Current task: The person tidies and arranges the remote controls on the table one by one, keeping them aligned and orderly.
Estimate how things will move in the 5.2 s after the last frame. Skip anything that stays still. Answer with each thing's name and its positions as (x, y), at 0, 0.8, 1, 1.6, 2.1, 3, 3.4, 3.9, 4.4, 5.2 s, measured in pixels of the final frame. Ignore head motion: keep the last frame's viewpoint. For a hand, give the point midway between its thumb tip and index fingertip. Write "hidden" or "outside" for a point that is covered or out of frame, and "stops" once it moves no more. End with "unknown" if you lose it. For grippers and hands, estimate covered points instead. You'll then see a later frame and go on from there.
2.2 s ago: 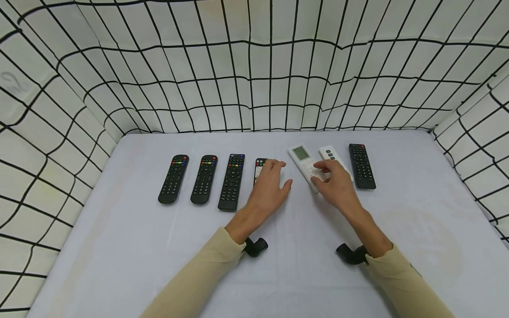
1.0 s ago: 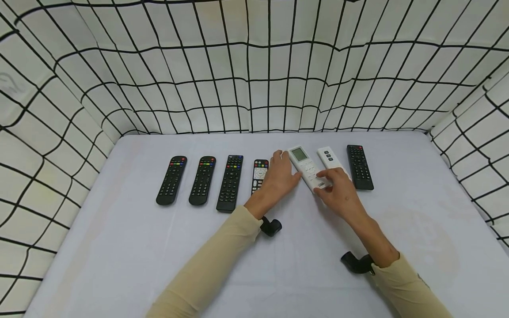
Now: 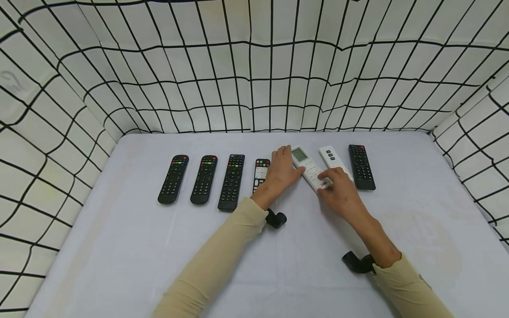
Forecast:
white remote with display screen: (309, 169) (309, 170) (309, 170) (309, 171) (307, 173) (303, 176) (300, 179) (296, 181) stops
left hand: (286, 156) (287, 158) (286, 158) (287, 158) (288, 159) (286, 160) (285, 163) stops
right hand: (309, 185) (308, 186) (308, 187) (306, 186) (303, 189) (298, 193) (293, 197) (288, 199) (290, 200) (293, 195)

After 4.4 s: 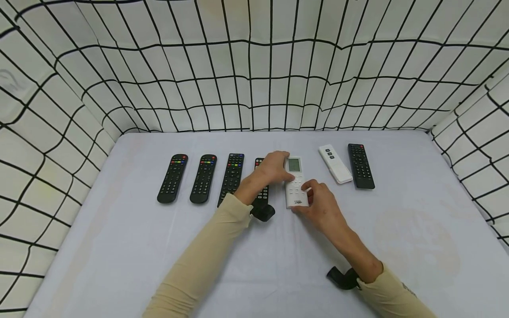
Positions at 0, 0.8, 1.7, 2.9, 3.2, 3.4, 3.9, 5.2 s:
left hand: (281, 166) (283, 164) (297, 152) (307, 154) (308, 156) (309, 158) (310, 159) (315, 154)
right hand: (289, 199) (292, 194) (319, 179) (329, 178) stops

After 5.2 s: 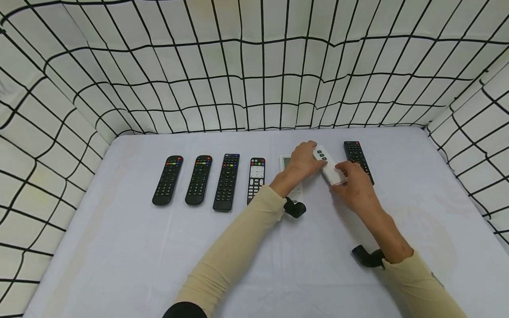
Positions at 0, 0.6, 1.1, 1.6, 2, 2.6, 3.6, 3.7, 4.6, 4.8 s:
slim white remote with dark buttons: (327, 165) (325, 170) (323, 174) (321, 175) (321, 176) stops
left hand: (310, 153) (311, 158) (310, 162) (309, 165) (308, 166) (310, 162) (329, 152) (329, 153) (334, 156) (333, 156)
right hand: (325, 178) (319, 183) (316, 186) (315, 188) (312, 188) (323, 181) (354, 175) stops

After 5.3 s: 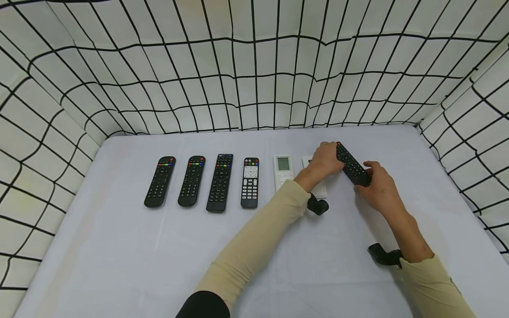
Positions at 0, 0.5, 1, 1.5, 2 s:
black rectangular remote with red button: (352, 164) (351, 165) (351, 167) (347, 171) (345, 175)
right hand: (350, 174) (347, 177) (346, 180) (339, 184) (337, 188)

